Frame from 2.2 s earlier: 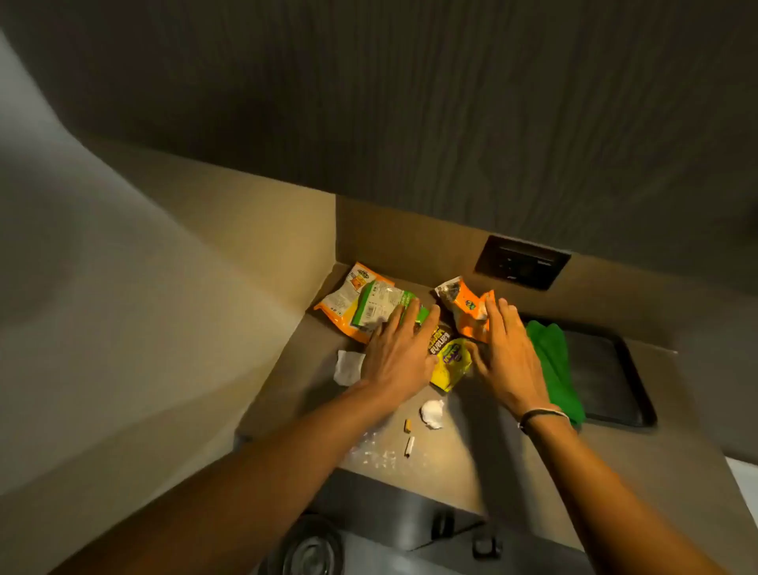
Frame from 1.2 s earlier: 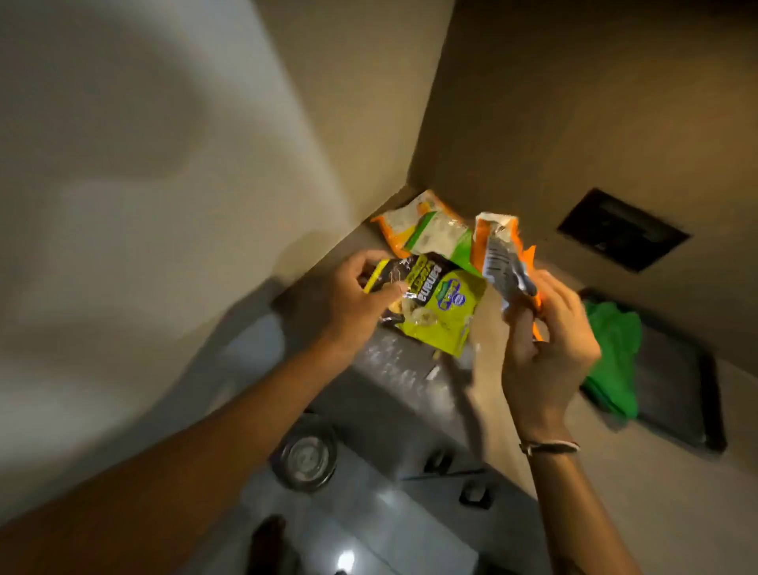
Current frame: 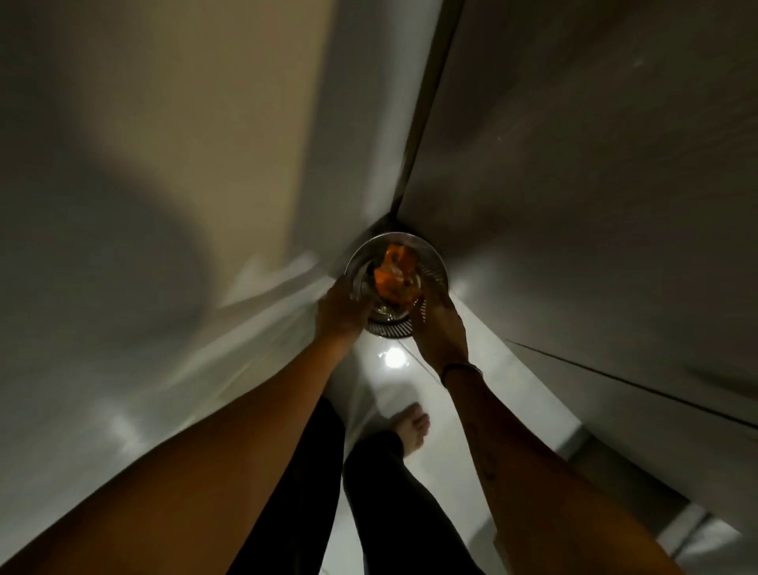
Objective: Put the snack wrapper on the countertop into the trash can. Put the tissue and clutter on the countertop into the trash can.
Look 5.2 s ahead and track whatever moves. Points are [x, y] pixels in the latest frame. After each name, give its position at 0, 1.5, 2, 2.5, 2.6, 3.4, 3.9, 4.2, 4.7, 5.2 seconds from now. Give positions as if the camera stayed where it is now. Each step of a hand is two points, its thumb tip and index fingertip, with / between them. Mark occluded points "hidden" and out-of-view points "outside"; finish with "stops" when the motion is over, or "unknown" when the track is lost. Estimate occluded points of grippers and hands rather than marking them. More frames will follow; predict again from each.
torn orange snack wrapper: [397, 274] [587, 312] [587, 312] hidden hidden hidden hidden hidden hidden hidden
orange and white snack pouch: hidden hidden hidden hidden [350, 340] [387, 268] [398, 300] stops
green and white snack pouch: hidden hidden hidden hidden [567, 476] [395, 307] [390, 302] [386, 297] [377, 288] [377, 288]

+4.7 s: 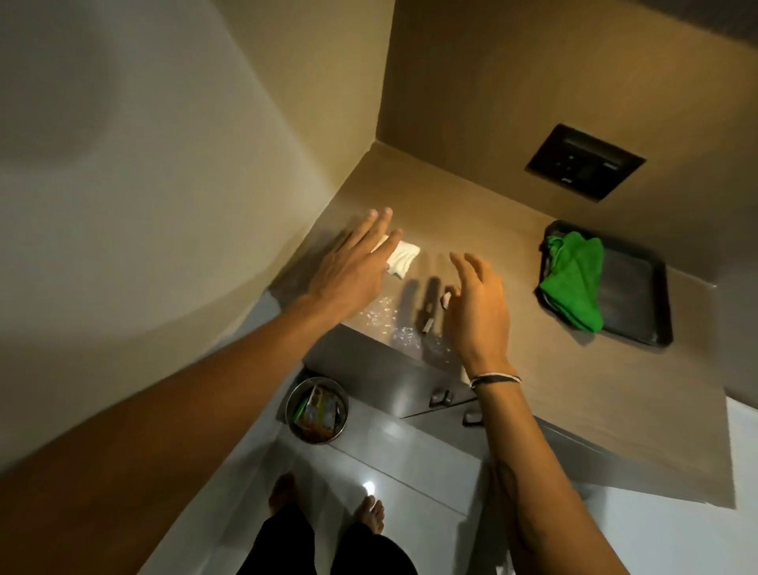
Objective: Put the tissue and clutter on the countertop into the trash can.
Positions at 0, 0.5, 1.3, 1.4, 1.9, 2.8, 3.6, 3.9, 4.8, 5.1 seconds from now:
folded white tissue: [399, 256] [394, 263] [313, 409] [310, 404] [322, 399] stops
crumpled white tissue ball: [447, 300] [447, 296] [331, 415] [329, 410] hidden hidden hidden hidden hidden hidden
orange cigarette butt: [428, 307] [428, 307] [428, 307] [428, 307] [428, 307] hidden [288, 429] hidden hidden hidden
white cigarette stub: [428, 325] [428, 325] [428, 325] [428, 325] [428, 325] [431, 318] [332, 426] [327, 432] hidden hidden
left hand: [381, 265]/[396, 229] [382, 276]/[391, 264] [306, 424]/[305, 413] [308, 430]/[309, 406] [313, 448]/[306, 411] [421, 312]/[434, 299] [285, 432]/[284, 434] [302, 433]/[300, 433] [328, 434]/[308, 402] [354, 424]/[334, 374]
right hand: [452, 294]/[453, 260] [445, 314]/[455, 286] [332, 417]/[332, 417] [325, 413]/[329, 406] [336, 440]/[345, 403] [431, 325]/[441, 325] [330, 434]/[337, 428] [327, 431]/[332, 426] [332, 432]/[355, 397] [378, 417]/[410, 375]

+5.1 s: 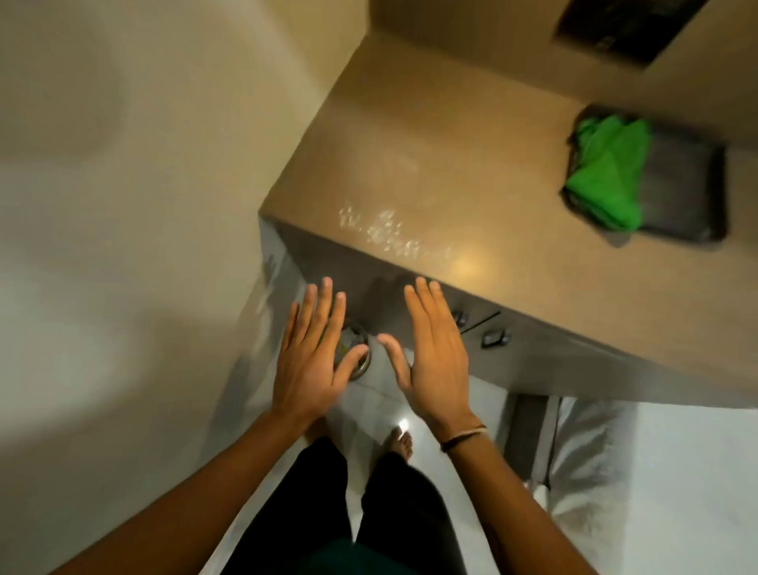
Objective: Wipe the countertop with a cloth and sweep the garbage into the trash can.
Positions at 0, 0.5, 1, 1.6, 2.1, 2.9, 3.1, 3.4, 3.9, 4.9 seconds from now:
orange and white snack pouch: [339, 351] [339, 351] [339, 351] [339, 351] [339, 351] [339, 351] [335, 354] [326, 372] [315, 352] [316, 338]
green and white snack pouch: [321, 347] [321, 347] [321, 347] [321, 347] [321, 347] [321, 347] [318, 350] [301, 368] [281, 352] [283, 327]
folded white tissue: [343, 336] [343, 336] [343, 336] [343, 336] [343, 336] [343, 336] [339, 339] [333, 355] [328, 327] [329, 311]
green cloth: [609, 170] [609, 170] [621, 131] [619, 114] [356, 316] [356, 344] [358, 345] [353, 340] [448, 238] [456, 184]
metal mesh trash can: [354, 352] [354, 352] [354, 352] [354, 352] [354, 352] [344, 344] [345, 346] [334, 361] [331, 327] [340, 319]
left hand: [362, 343]/[337, 294] [540, 195]/[521, 144] [543, 194]/[525, 144] [524, 190]/[506, 130] [335, 334]/[305, 299] [334, 357]/[315, 356] [331, 359]/[318, 359] [316, 367]/[301, 368] [301, 357]/[277, 336] [302, 336]/[278, 321]
right hand: [385, 333]/[417, 288] [596, 146]/[638, 107] [600, 142]/[618, 116] [618, 148]/[646, 88] [369, 344]/[368, 304] [360, 374]/[358, 343] [363, 374]/[364, 341] [357, 381]/[358, 330] [474, 254]/[473, 196] [466, 179]/[464, 145]

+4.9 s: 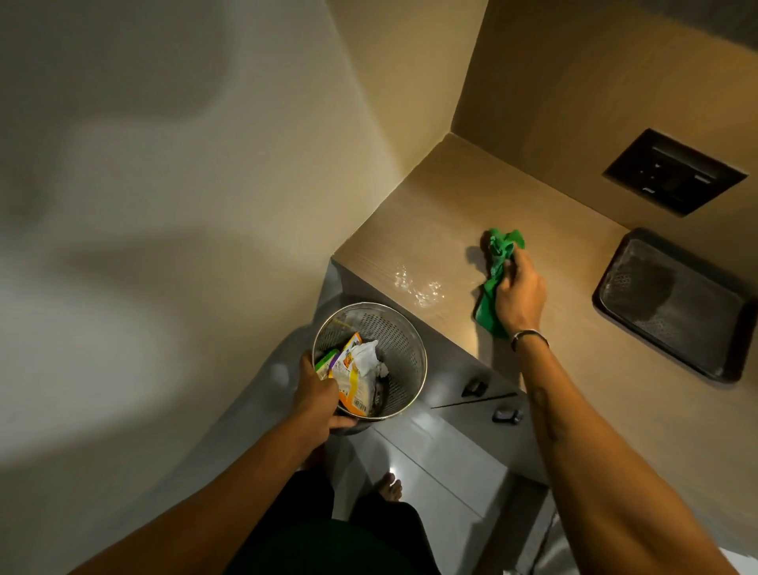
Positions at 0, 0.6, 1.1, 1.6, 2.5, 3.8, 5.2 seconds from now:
orange and white snack pouch: [351, 377] [347, 375] [341, 372] [339, 368] [343, 369] [346, 403] hidden
green and white snack pouch: [326, 360] [320, 360] [317, 358] [319, 357] [322, 355] [334, 395] hidden
green cloth: [496, 279] [363, 345] [491, 254] [358, 279] [397, 292] [362, 395] [655, 256]
metal mesh trash can: [370, 363] [355, 357] [357, 355] [351, 354] [351, 354] [351, 395] [399, 404]
left hand: [338, 372]/[320, 353] [337, 360]/[316, 352] [331, 360]/[309, 348] [332, 352]/[309, 342] [326, 370]/[314, 350] [336, 404]/[331, 394] [508, 288]/[513, 237]
right hand: [506, 274]/[510, 246] [385, 338]/[360, 316] [502, 248]/[503, 226] [363, 308]/[343, 278] [398, 320]/[393, 281] [364, 407]/[360, 387] [660, 272]/[691, 237]

